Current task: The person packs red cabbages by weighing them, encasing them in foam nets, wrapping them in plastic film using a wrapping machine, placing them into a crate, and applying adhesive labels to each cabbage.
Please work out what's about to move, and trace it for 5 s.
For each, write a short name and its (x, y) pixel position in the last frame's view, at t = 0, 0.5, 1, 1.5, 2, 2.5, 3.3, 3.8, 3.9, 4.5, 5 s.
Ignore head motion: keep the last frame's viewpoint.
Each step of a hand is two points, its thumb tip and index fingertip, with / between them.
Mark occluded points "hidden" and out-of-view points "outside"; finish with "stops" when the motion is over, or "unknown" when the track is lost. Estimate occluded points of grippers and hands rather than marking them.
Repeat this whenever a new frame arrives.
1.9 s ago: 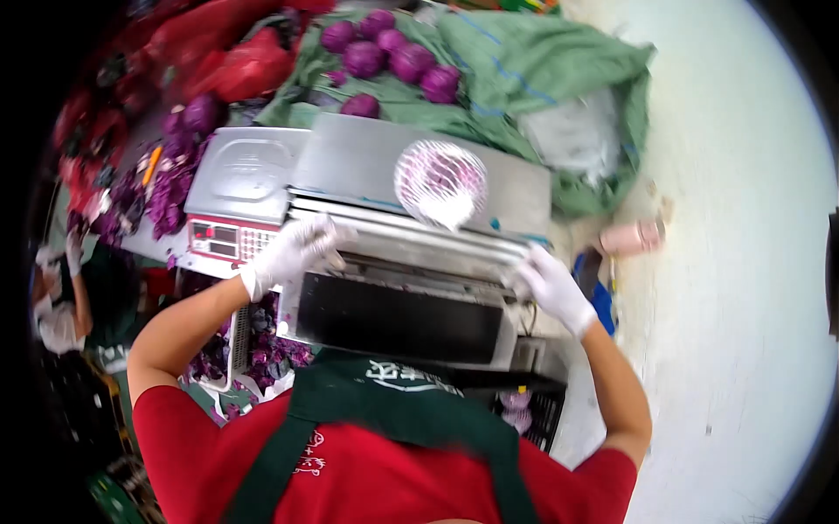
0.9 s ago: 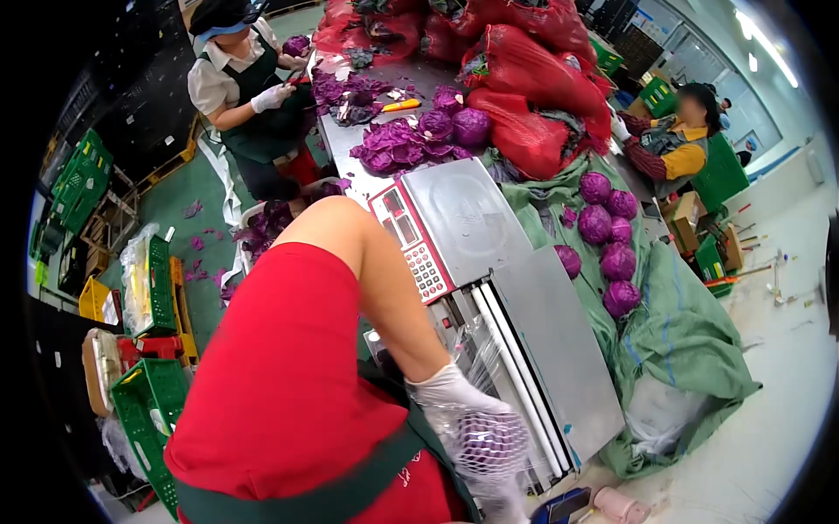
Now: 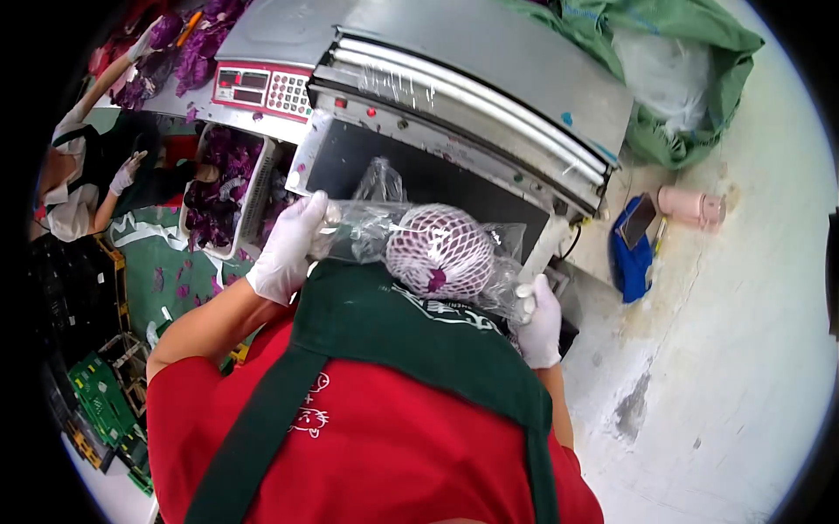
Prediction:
red cabbage in foam net: (439, 252) (426, 277) (366, 333) (502, 345) (503, 321) hidden hidden hidden hidden hidden hidden
red cabbage: hidden hidden hidden hidden hidden (151, 13) (181, 5) outside outside (271, 10) (270, 13)
left hand: (325, 196)/(336, 216) (411, 239)/(423, 243) (449, 294)/(446, 288) (492, 305)/(490, 298) (449, 277)/(450, 271) (232, 48)/(231, 41) (181, 2)/(169, 17) outside outside (261, 2)/(239, 8) (247, 13)/(225, 24)
right hand: (538, 279)/(516, 292) (461, 260)/(442, 251) (442, 345)/(426, 301) (521, 363)/(515, 341) (517, 325)/(518, 327) (544, 269)/(541, 256) (526, 147)/(521, 144) (540, 273)/(533, 265) (540, 275)/(533, 271) (651, 99)/(648, 97) (709, 54)/(708, 66)

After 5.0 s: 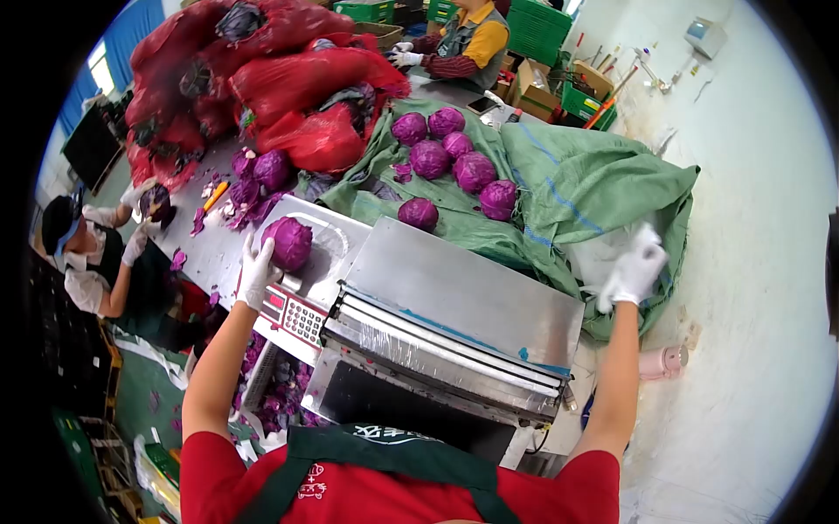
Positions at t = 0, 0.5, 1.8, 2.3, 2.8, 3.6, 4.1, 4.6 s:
red cabbage: (287, 244) (289, 239) (289, 239) (281, 269) (259, 357) (474, 312) (485, 311) (488, 311)
white foam net: (613, 282) (441, 426) (272, 247) (285, 265) (266, 369) (474, 317) (487, 314) (490, 312)
left hand: (269, 238)/(250, 234) (391, 365)/(393, 352) (249, 236)/(250, 233) (259, 250)/(271, 246) (251, 302)/(273, 318) (461, 279)/(467, 281) (483, 269)/(479, 281) (364, 323)/(393, 323)
right hand: (644, 236)/(646, 244) (403, 369)/(415, 362) (285, 245)/(294, 249) (295, 236)/(290, 238) (256, 359)/(261, 360) (513, 299)/(489, 291) (522, 291)/(502, 291) (540, 392)/(529, 377)

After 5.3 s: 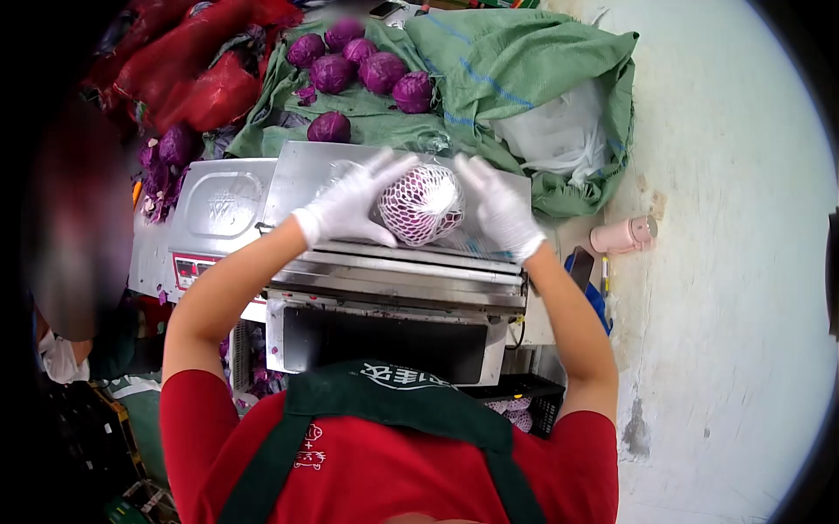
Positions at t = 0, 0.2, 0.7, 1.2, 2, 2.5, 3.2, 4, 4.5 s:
red cabbage: (421, 203) (425, 200) (403, 346) (407, 351) (384, 432) (325, 431) (479, 426) hidden hidden
white foam net: (421, 203) (425, 200) (403, 346) (407, 351) (384, 432) (326, 432) (479, 426) hidden hidden
left hand: (396, 235)/(407, 151) (413, 199)/(413, 163) (390, 317)/(401, 342) (323, 346)/(329, 356) (387, 384)/(386, 384) (393, 421)/(399, 411) (430, 408)/(427, 408) (170, 191)/(151, 181) (186, 131)/(166, 128)
right hand: (480, 200)/(467, 161) (441, 231)/(447, 182) (429, 377)/(413, 355) (474, 372)/(458, 377) (400, 403)/(395, 398) (409, 449)/(393, 419) (501, 435)/(496, 424) (495, 356)/(487, 339) (482, 327)/(475, 314)

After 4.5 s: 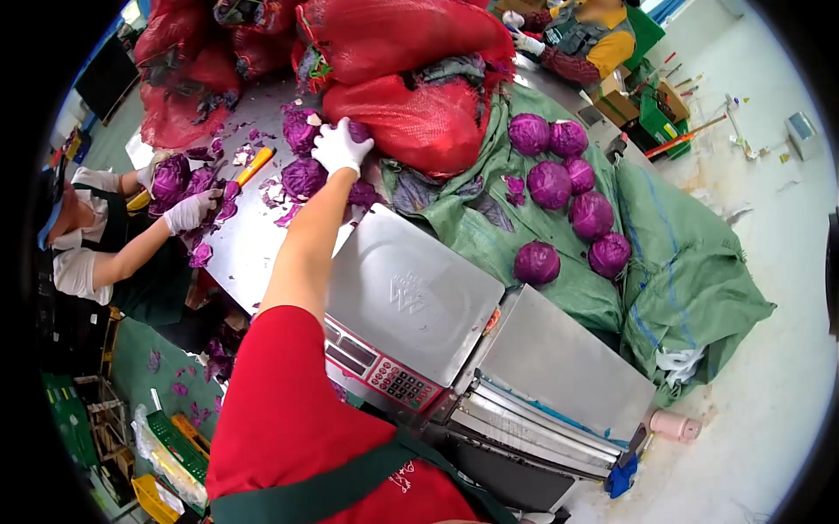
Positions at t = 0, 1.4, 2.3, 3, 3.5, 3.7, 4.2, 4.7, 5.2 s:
red cabbage: (351, 136) (421, 289) (414, 290) (414, 290) (414, 290) (421, 272) (396, 439) (502, 519) (597, 399)
white foam net: hidden hidden (613, 439) (552, 463) (420, 263) (426, 251) (404, 443) (500, 514) (592, 401)
left hand: (370, 142)/(344, 119) (440, 300)/(448, 257) (588, 473)/(592, 452) (494, 469)/(498, 461) (356, 250)/(344, 245) (379, 257)/(375, 252) (369, 387)/(407, 405) (487, 504)/(511, 496) (620, 407)/(622, 385)
right hand: (564, 472)/(560, 458) (668, 359)/(669, 357) (646, 446)/(645, 436) (522, 457)/(511, 453) (469, 288)/(464, 294) (460, 251)/(456, 256) (471, 459)/(448, 462) (554, 506)/(515, 501) (636, 401)/(625, 390)

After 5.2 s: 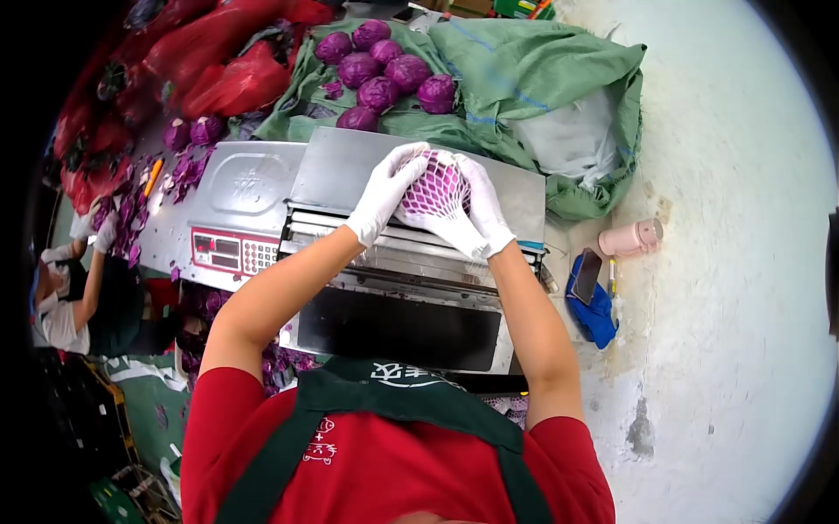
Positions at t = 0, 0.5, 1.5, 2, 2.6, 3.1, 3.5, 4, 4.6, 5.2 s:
red cabbage: (433, 187) (434, 194) (430, 278) (419, 334) (397, 380) (437, 440) (481, 465) hidden hidden hidden
red cabbage: (378, 94) (378, 94) (378, 94) (378, 94) (378, 94) (378, 94) (378, 94) (378, 94) (330, 103) (263, 122)
white foam net: (437, 196) (434, 203) (430, 281) (417, 335) (394, 380) (427, 434) (478, 464) hidden hidden hidden
left hand: (424, 161)/(427, 148) (311, 231)/(348, 218) (419, 229)/(429, 251) (345, 336)/(345, 335) (400, 385)/(405, 376) (478, 411)/(482, 411) (479, 429)/(473, 429) (404, 319)/(410, 300) (398, 89)/(368, 72) (264, 133)/(258, 96)
right hand: (464, 160)/(448, 157) (523, 272)/(503, 254) (471, 274)/(447, 266) (481, 363)/(470, 361) (416, 381)/(405, 371) (512, 465)/(490, 428) (500, 472)/(490, 462) (565, 387)/(568, 376) (402, 68)/(396, 69) (556, 160)/(564, 160)

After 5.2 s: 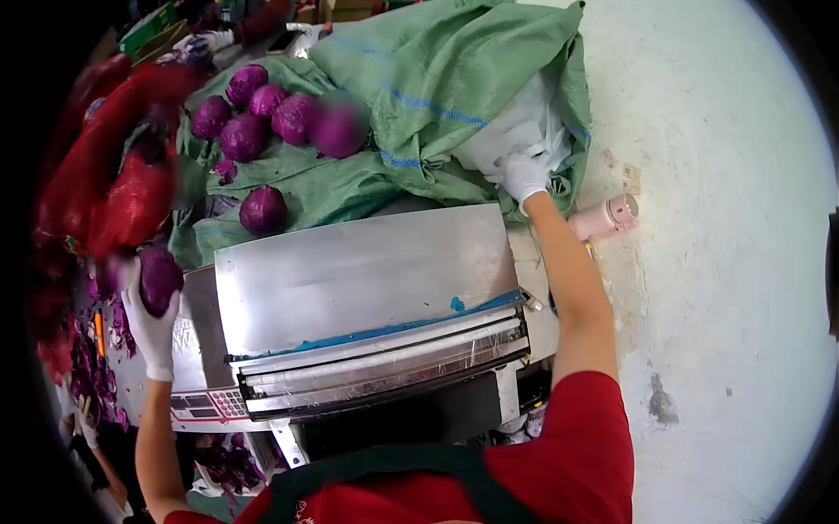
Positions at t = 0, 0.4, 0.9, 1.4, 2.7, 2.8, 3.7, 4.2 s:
red cabbage: (159, 279) (165, 343) (163, 355) (163, 355) (352, 470) (380, 408) (385, 296) (385, 296)
white foam net: hidden (513, 168) (440, 427) (401, 442) (363, 447) (385, 396) (385, 285) (385, 285)
left hand: (166, 290)/(137, 258) (192, 359)/(152, 337) (340, 445)/(322, 421) (273, 485)/(268, 470) (276, 483)/(267, 446) (330, 437)/(331, 401) (304, 386)/(319, 375) (360, 344)/(341, 257)
right hand: (502, 169)/(510, 164) (525, 144)/(524, 142) (366, 407)/(352, 412) (281, 434)/(285, 435) (372, 430)/(337, 427) (406, 355)/(378, 349) (472, 350)/(470, 346) (450, 254)/(420, 232)

